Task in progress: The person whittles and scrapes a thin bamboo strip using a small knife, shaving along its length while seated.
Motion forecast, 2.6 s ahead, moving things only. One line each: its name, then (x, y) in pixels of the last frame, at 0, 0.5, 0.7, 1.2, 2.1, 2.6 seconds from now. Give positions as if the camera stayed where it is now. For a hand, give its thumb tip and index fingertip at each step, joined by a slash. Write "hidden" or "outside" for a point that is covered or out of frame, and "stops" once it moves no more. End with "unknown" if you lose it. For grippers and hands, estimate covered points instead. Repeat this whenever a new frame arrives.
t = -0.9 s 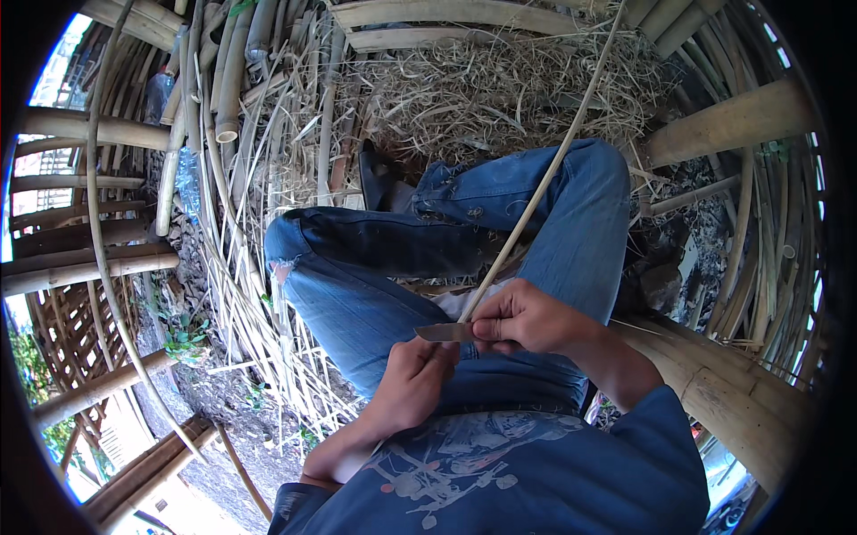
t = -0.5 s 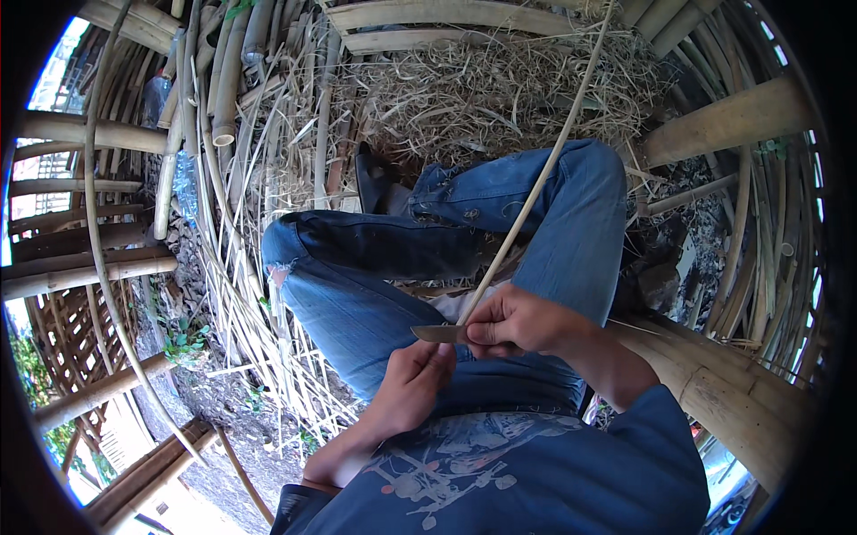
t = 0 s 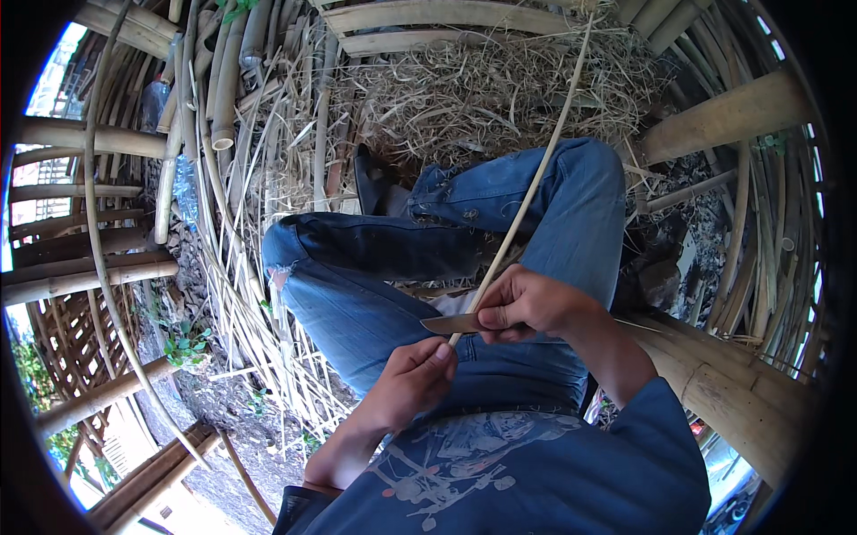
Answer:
thin bamboo strip: (540, 174) (530, 170) (524, 187) (554, 202) (458, 121) (405, 48)
small green-handled knife: (466, 322) (476, 303) (518, 232) (624, 167) (659, 202) (651, 205)
left hand: (446, 343)/(449, 374) (443, 339)/(447, 372) (441, 354)/(444, 387) (435, 365)/(436, 391) (264, 230)/(263, 244) (193, 173)/(192, 190)
right hand: (474, 318)/(477, 332) (491, 288)/(494, 304) (525, 248)/(529, 263) (631, 138)/(610, 144) (694, 182)/(681, 162) (665, 199)/(658, 173)

